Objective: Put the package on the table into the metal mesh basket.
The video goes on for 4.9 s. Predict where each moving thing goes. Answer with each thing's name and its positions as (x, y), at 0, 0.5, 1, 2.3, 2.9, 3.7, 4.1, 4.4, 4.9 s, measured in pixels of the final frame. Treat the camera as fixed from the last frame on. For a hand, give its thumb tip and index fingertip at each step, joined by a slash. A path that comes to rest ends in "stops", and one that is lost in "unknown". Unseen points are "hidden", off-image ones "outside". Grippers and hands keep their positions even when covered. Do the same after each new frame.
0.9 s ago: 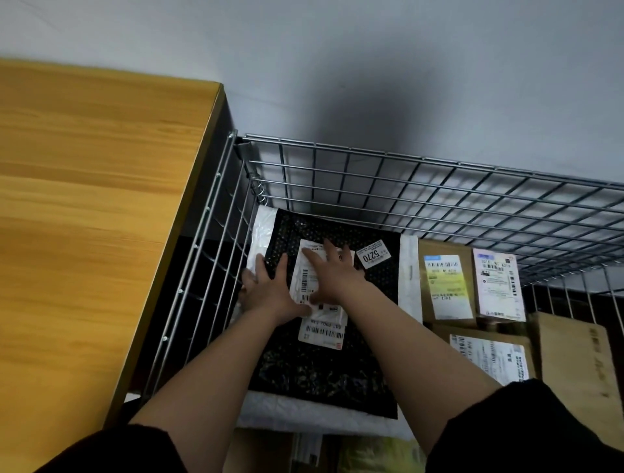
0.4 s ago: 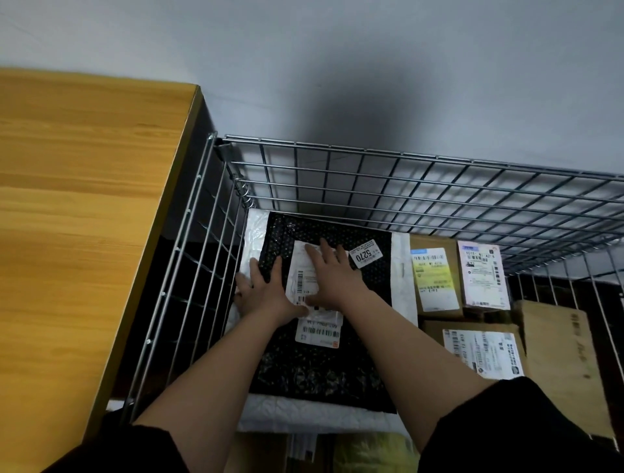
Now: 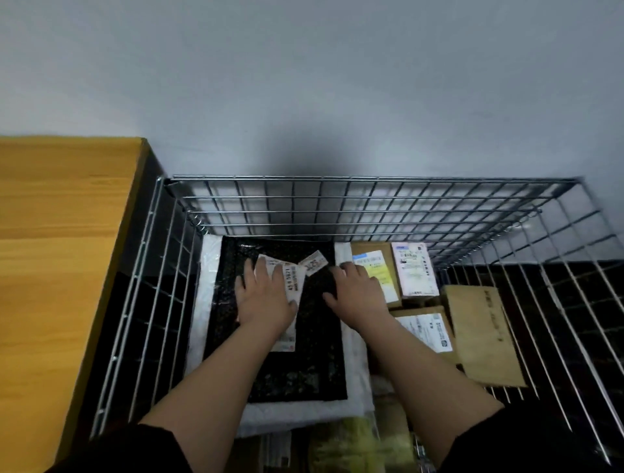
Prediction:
black bubble mailer with white labels: (281, 320) (269, 315) stops
left hand: (298, 295)/(278, 257) (443, 339)/(433, 281) (454, 362)/(455, 302) (432, 278)/(410, 249) (339, 358)/(297, 327) unknown
right hand: (324, 289)/(333, 264) (457, 298)/(482, 276) (466, 305)/(495, 287) (462, 289)/(482, 271) (374, 352)/(394, 316) unknown

